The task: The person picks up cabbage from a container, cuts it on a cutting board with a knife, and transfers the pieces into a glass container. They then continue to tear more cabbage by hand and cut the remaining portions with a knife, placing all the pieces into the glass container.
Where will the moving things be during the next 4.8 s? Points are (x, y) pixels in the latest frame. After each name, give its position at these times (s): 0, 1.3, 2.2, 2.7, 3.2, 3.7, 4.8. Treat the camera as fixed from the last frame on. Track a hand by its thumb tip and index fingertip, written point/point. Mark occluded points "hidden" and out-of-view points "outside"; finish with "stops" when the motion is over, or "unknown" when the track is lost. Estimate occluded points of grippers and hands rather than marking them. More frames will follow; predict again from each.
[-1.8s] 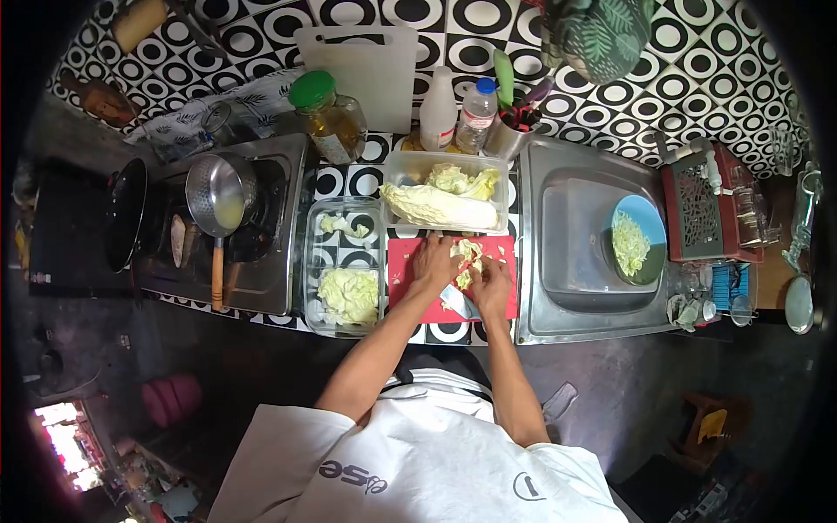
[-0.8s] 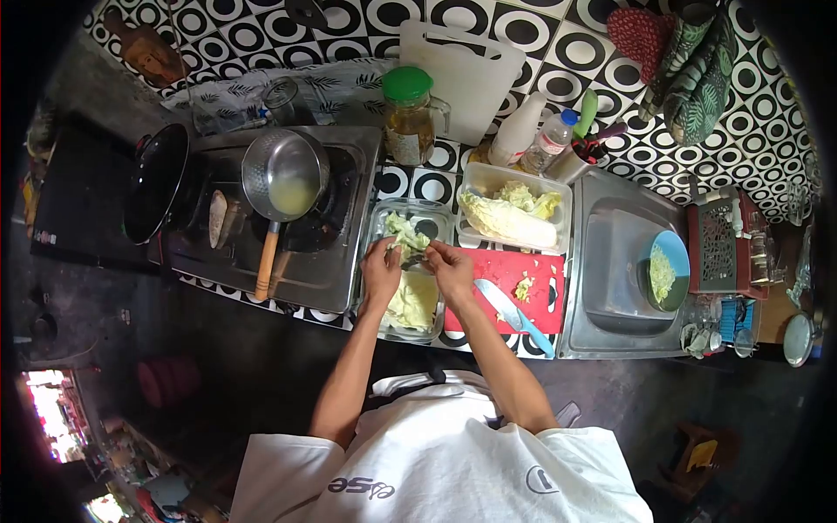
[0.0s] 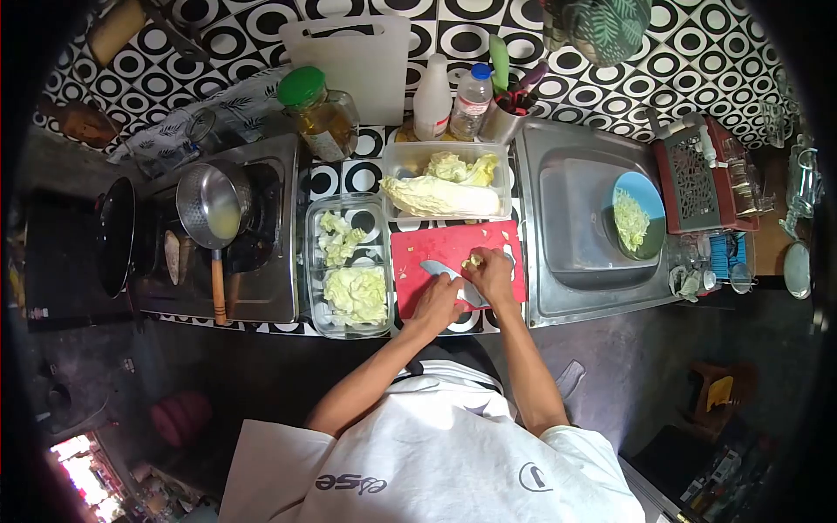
left hand: (462, 303)/(458, 287) (440, 256)/(440, 240) (347, 253)/(342, 238) (382, 267)/(377, 260) (452, 300)/(447, 286) (442, 286)/(435, 273) (344, 247)/(330, 221)
right hand: (469, 266)/(475, 252) (492, 240)/(493, 233) (388, 251)/(380, 241) (466, 228)/(472, 220) (474, 228)/(474, 233) (465, 254)/(465, 249) (349, 248)/(349, 219)

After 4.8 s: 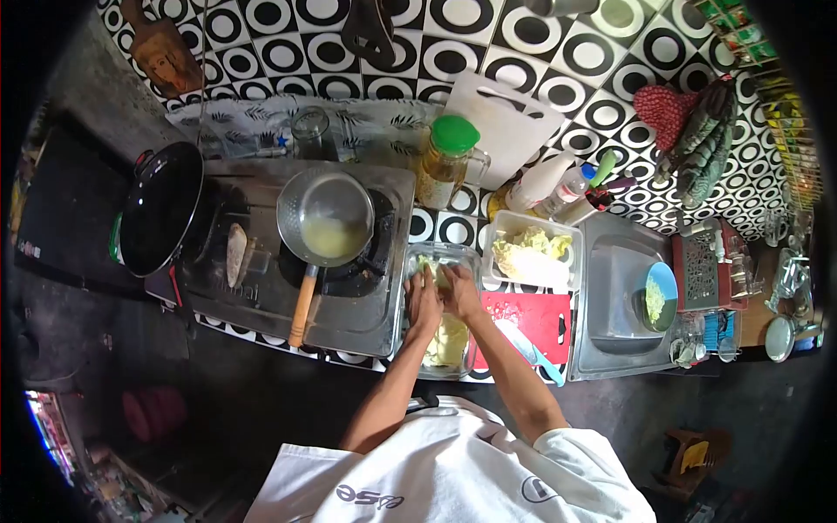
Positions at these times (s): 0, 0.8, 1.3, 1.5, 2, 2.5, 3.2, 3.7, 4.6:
left hand: (434, 292)/(427, 265) (437, 267)/(427, 271) (437, 267)/(432, 271) (439, 267)/(433, 271) (438, 262)/(431, 270) (436, 267)/(430, 268) (433, 262)/(431, 270) (430, 263)/(428, 270) (438, 268)/(425, 249)
right hand: (440, 294)/(443, 266) (440, 288)/(443, 272) (437, 272)/(443, 273) (441, 278)/(447, 268) (441, 289)/(439, 271) (441, 287)/(444, 269) (443, 260)/(450, 274) (440, 271)/(447, 273) (463, 293)/(464, 263)

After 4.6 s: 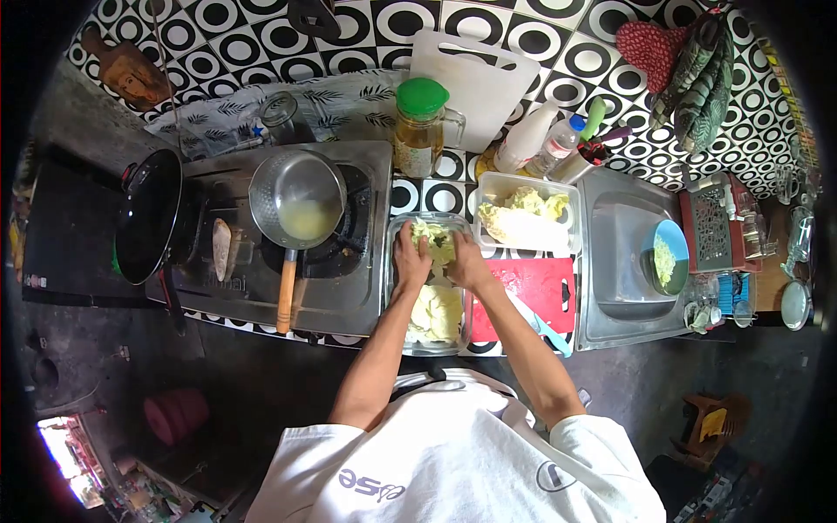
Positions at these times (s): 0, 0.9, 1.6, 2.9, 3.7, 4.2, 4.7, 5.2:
left hand: (424, 239)/(408, 221) (437, 253)/(434, 250) (423, 263)/(426, 253) (428, 310)/(422, 304) (421, 317)/(420, 302) (420, 311)/(419, 307) (414, 315)/(410, 313) (420, 313)/(417, 302)
right hand: (452, 263)/(451, 231) (445, 268)/(443, 260) (436, 258)/(443, 256) (439, 297)/(441, 289) (453, 293)/(444, 279) (440, 301)/(431, 286) (434, 302)/(435, 295) (441, 276)/(444, 266)

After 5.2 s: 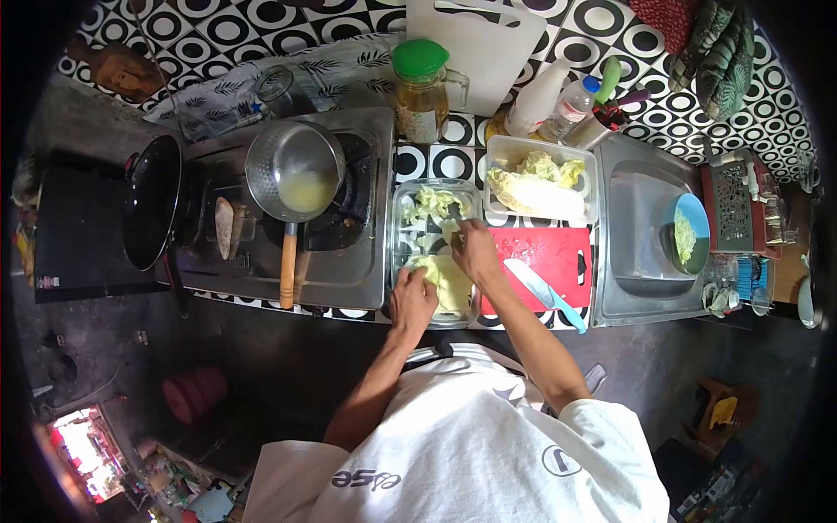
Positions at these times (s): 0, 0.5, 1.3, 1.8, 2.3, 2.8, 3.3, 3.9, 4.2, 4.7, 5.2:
chopped cabbage pieces: (434, 208) (438, 215) (441, 220) (436, 207) (436, 207) (436, 207) (436, 214) (438, 223) (440, 227) stops
left hand: (427, 285)/(424, 273) (437, 224)/(434, 218) (438, 228)/(431, 223) (437, 266)/(431, 259) (434, 268)/(431, 259) (431, 225)/(426, 203) (431, 222)/(416, 205) (438, 226)/(435, 219) (438, 236)/(442, 229) stops
right hand: (449, 245)/(452, 235) (439, 239)/(447, 232) (463, 234)/(461, 229) (462, 262)/(461, 253) (470, 274)/(464, 265) (455, 235)/(454, 224) (448, 225)/(452, 215) (451, 224)/(453, 220) (444, 227)/(450, 226) (451, 233)/(451, 230) (450, 226)/(448, 222)

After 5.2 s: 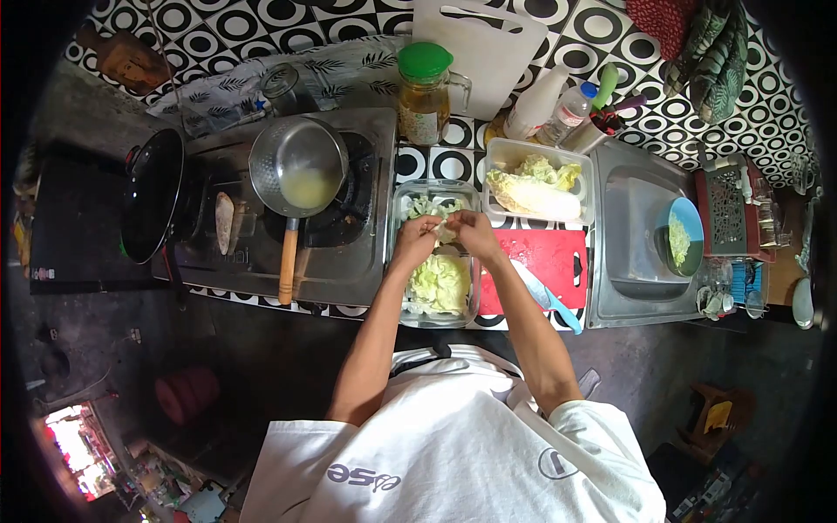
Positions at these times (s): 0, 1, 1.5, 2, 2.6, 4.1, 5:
chopped cabbage pieces: (443, 228) (441, 236) (440, 232) (438, 225) (421, 212) (424, 215) (438, 219)
left hand: (437, 232)/(440, 223) (437, 246)/(436, 235) (427, 237)/(431, 226) (431, 239)/(427, 223) (413, 313)/(408, 301) (430, 243)/(409, 217) (438, 216)/(428, 219)
right hand: (449, 226)/(447, 222) (450, 236)/(450, 229) (438, 236)/(449, 226) (446, 233)/(456, 224) (440, 291)/(446, 280) (443, 227)/(442, 219) (445, 228)/(448, 231)

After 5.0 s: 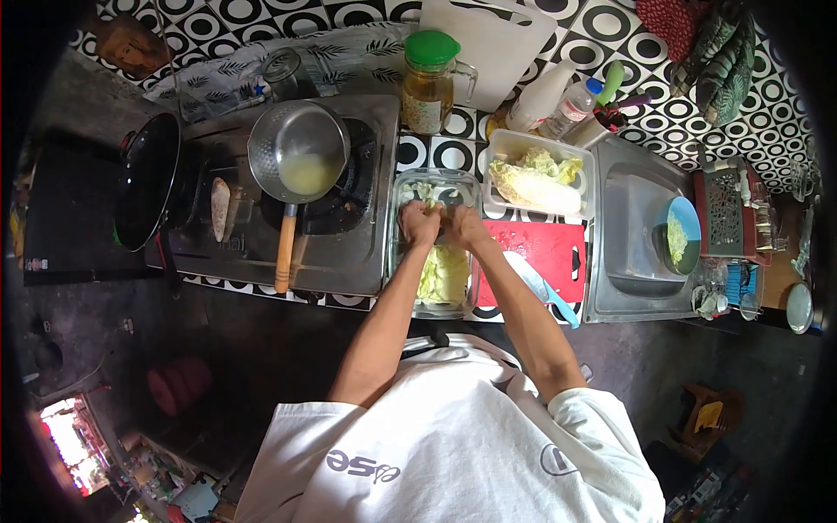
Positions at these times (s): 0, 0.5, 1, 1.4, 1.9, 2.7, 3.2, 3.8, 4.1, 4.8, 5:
chopped cabbage pieces: (438, 209) (439, 206) (436, 203) (436, 205) (439, 204) (447, 223) (439, 266) stops
left hand: (437, 205)/(428, 209) (433, 201)/(426, 200) (427, 199)/(429, 195) (434, 203)/(426, 199) (433, 202)/(431, 198) (442, 231)/(436, 221) (429, 305)/(420, 298) (444, 303)/(433, 302) (436, 236)/(422, 215) (424, 207)/(411, 186) (423, 209)/(415, 192)
right hand: (445, 218)/(447, 221) (438, 217)/(445, 219) (444, 209)/(451, 211) (447, 216)/(450, 208) (452, 216)/(452, 209) (465, 230)/(466, 220) (459, 307)/(457, 302) (461, 287)/(462, 281) (455, 225)/(464, 204) (431, 187)/(428, 184) (429, 183)/(425, 185)

